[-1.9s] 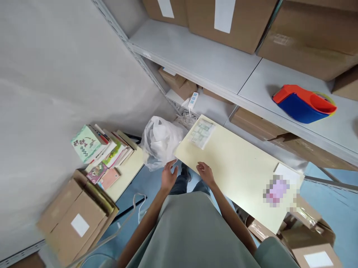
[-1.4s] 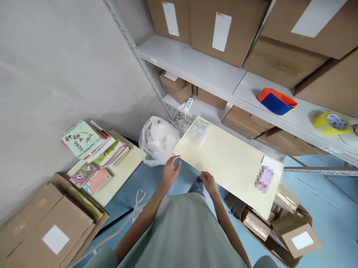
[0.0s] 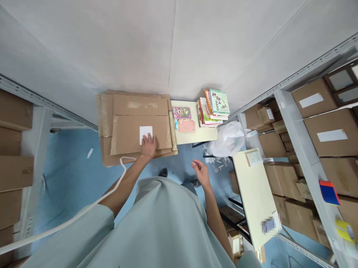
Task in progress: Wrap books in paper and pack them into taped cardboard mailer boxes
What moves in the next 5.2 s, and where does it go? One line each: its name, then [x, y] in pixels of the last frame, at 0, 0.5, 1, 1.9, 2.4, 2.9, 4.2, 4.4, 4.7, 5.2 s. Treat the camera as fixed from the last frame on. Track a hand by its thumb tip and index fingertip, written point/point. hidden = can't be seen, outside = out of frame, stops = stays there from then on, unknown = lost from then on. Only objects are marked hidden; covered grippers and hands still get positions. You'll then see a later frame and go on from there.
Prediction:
cardboard mailer box with white label: [141, 125] [123, 104] [217, 118] [307, 201] [296, 195] [294, 193] [298, 196] [299, 196] [303, 197] [299, 194]
left hand: [158, 148]/[155, 136] [123, 110]/[120, 105] [194, 110]/[183, 104] [293, 178]/[282, 170] [280, 173]/[277, 166] [276, 175]/[279, 174] [290, 178]/[280, 179] [291, 177]/[278, 174] [288, 179]/[277, 173] [285, 183]/[275, 174]
right hand: [193, 162]/[192, 160] [198, 156]/[196, 154] [249, 163]/[244, 158] [302, 228]/[297, 226] [288, 218]/[285, 218] [284, 209]/[281, 207] [296, 214]/[285, 207] [295, 214]/[285, 208] [301, 214]/[291, 209] [294, 207]/[289, 205]

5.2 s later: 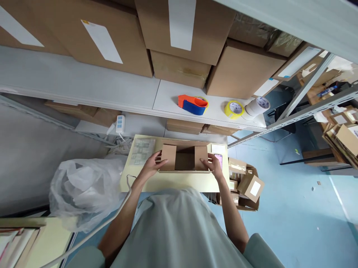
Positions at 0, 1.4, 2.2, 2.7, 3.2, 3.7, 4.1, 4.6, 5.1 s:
left hand: [170, 160]/[165, 151] [171, 156]/[171, 146] [163, 158]/[165, 156] [162, 158]/[164, 157] [162, 157]/[163, 157] [161, 156]/[163, 155] [161, 157]/[163, 156] [160, 132]/[165, 130] [143, 135]/[150, 133]
right hand: [202, 159]/[203, 154] [205, 158]/[213, 146] [202, 162]/[202, 159] [202, 161]/[202, 159] [202, 162]/[202, 160] [203, 160]/[203, 159] [203, 159]/[203, 158] [187, 109]/[196, 101] [189, 112]/[195, 105]

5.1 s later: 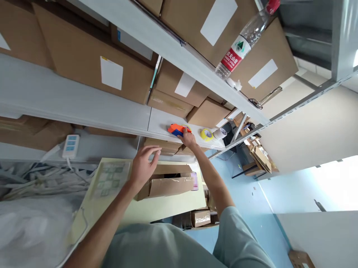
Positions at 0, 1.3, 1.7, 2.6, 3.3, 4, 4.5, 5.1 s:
orange and blue tape dispenser: [179, 130] [168, 175] [166, 180] [168, 191] [185, 170] [174, 171] [172, 173] [186, 173]
left hand: [158, 151]/[161, 150] [146, 184]/[144, 179] [145, 188]/[144, 183] unknown
right hand: [178, 136]/[183, 131] [163, 185]/[168, 171] [162, 190]/[167, 176] [161, 195]/[172, 190] [175, 172]/[189, 171] [160, 172]/[177, 170] [160, 175]/[176, 172] [175, 175]/[189, 173]

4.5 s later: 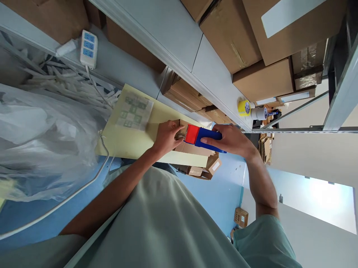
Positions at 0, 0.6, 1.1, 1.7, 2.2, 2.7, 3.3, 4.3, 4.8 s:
cardboard mailer box with white label: [186, 139] [189, 139] [193, 140] [194, 140] [187, 143] [188, 143] [190, 140] stops
orange and blue tape dispenser: [205, 138] [216, 143] [208, 145] [201, 143] [223, 150] [218, 149] [208, 146] [231, 95] [221, 91]
left hand: [182, 138]/[185, 128] [178, 139]/[182, 129] [173, 140]/[180, 128] [178, 133]/[173, 133] [167, 136]/[164, 136] [169, 135]/[165, 134] [172, 131]/[168, 130] [236, 114]/[241, 107] [195, 120]/[193, 112]
right hand: [200, 138]/[213, 140] [210, 143]/[221, 146] [205, 145]/[212, 148] [204, 144]/[204, 142] [224, 150]/[225, 153] [219, 150]/[220, 150] [210, 148]/[209, 147] [234, 101]/[236, 97] [226, 110]/[228, 102]

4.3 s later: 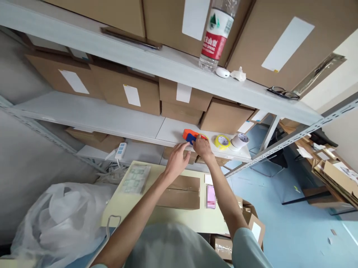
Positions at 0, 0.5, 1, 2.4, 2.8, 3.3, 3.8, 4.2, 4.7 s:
cardboard mailer box with white label: [179, 192] [179, 192] [178, 190] [181, 183] [180, 187] [179, 189] [182, 182] stops
left hand: [189, 150]/[191, 143] [162, 168]/[162, 162] [167, 189]/[158, 186] [157, 187]/[156, 185] [154, 204]/[155, 200] [163, 186]/[158, 175] [159, 196]/[155, 181] [163, 195]/[156, 178] [169, 194]/[167, 194]
right hand: [194, 141]/[198, 137] [193, 150]/[196, 143] [188, 188]/[202, 184] [201, 189]/[203, 183] [199, 210]/[195, 209] [200, 188]/[200, 188] unknown

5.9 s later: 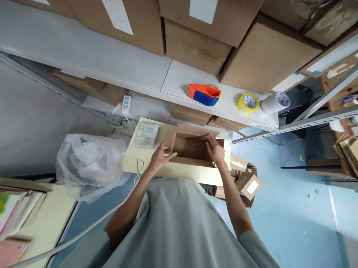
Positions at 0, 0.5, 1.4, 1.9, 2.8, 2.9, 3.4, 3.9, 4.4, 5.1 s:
cardboard mailer box with white label: [191, 147] [199, 147] [199, 147] [199, 147] [188, 144] [188, 144] [185, 147] [185, 153] [184, 154] [185, 149]
book wrapped in white paper: [146, 136] [146, 134] [145, 123] [185, 143] [193, 146] [191, 147] [180, 153] [182, 153] [184, 151] [184, 151]
left hand: [173, 153]/[166, 142] [151, 140]/[138, 136] [136, 132]/[131, 127] [177, 153]/[171, 138] [182, 160]/[183, 161] [180, 161]/[182, 163] [173, 166]/[175, 169] [171, 171]/[172, 172] [169, 165]/[153, 149] [175, 159]/[168, 141]
right hand: [207, 143]/[205, 137] [199, 158]/[199, 156] [180, 146]/[182, 140] [199, 153]/[199, 143] [207, 150]/[200, 144] [203, 150]/[197, 146] [187, 155]/[184, 151] [185, 160]/[185, 152] [209, 148]/[209, 142] [208, 136]/[207, 138]

